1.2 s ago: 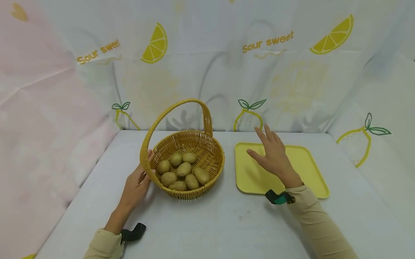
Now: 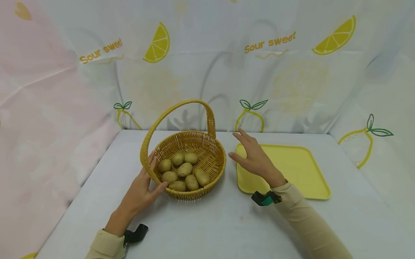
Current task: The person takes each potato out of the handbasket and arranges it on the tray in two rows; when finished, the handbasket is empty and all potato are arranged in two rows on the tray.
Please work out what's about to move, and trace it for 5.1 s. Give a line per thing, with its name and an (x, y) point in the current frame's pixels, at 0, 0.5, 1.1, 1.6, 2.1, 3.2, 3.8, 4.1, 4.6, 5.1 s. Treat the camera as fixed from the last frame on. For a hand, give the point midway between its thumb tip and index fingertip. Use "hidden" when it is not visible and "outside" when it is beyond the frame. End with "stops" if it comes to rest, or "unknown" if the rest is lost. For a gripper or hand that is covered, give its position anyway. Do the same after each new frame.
small brown potato: (178, 159) (178, 159) (178, 159) (178, 159) (178, 159) (186, 149) (199, 144) (207, 143) (222, 143) (236, 142)
right hand: (228, 144) (205, 147) (181, 145) (172, 151) (172, 158) (180, 149) (195, 144) (203, 143) (218, 143) (231, 141)

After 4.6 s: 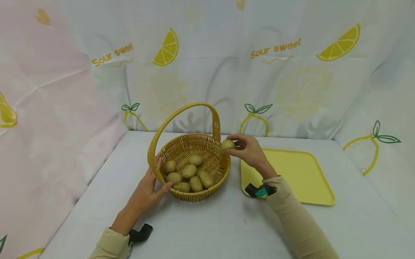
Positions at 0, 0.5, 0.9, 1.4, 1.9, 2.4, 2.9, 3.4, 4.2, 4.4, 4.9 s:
small brown potato: (228, 145) (241, 145) (246, 148) (248, 151) stops
right hand: (223, 146) (236, 144) (241, 147) (245, 150) (245, 152) (245, 152) (241, 142) (215, 139) (188, 148) (187, 151) (189, 159)

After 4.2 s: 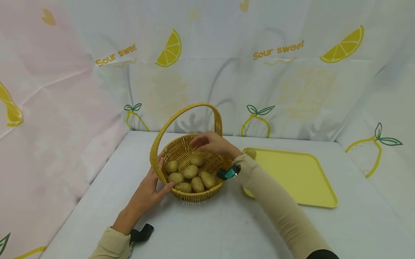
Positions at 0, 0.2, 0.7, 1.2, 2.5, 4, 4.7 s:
small brown potato: (197, 160) (197, 160) (197, 160) (197, 160) (200, 147) (223, 148) (242, 149)
right hand: (190, 148) (189, 151) (191, 159) (191, 161) (195, 149) (218, 150) (237, 150)

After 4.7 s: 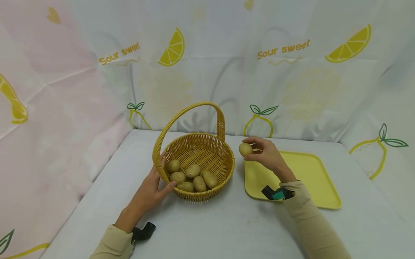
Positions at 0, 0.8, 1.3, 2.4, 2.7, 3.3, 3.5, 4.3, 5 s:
small brown potato: (246, 149) (264, 150) (267, 154) stops
right hand: (240, 150) (259, 150) (262, 153) (264, 155) (264, 154) (249, 144) (238, 142) (204, 149) (188, 159)

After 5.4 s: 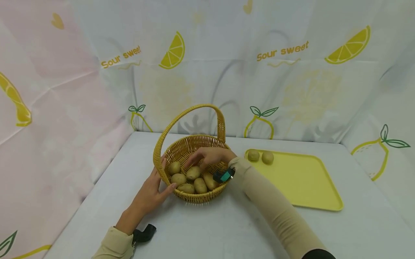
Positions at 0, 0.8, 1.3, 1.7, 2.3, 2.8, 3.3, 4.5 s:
oval brown potato: (193, 173) (196, 168) (195, 166) (194, 158) (199, 154) (203, 155) (210, 154) (230, 156)
right hand: (188, 170) (190, 170) (188, 168) (187, 161) (190, 157) (195, 157) (202, 156) (222, 157)

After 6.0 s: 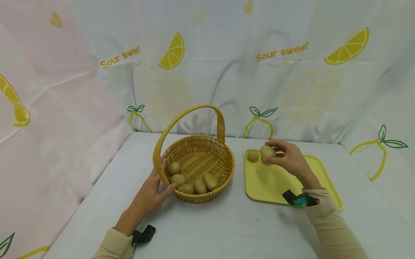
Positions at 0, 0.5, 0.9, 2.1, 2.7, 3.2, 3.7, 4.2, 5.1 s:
oval brown potato: (268, 152) (278, 150) (280, 152) (283, 159) stops
right hand: (262, 152) (272, 150) (274, 151) (278, 157) (276, 158) (278, 158) (279, 158) (278, 159) (277, 148)

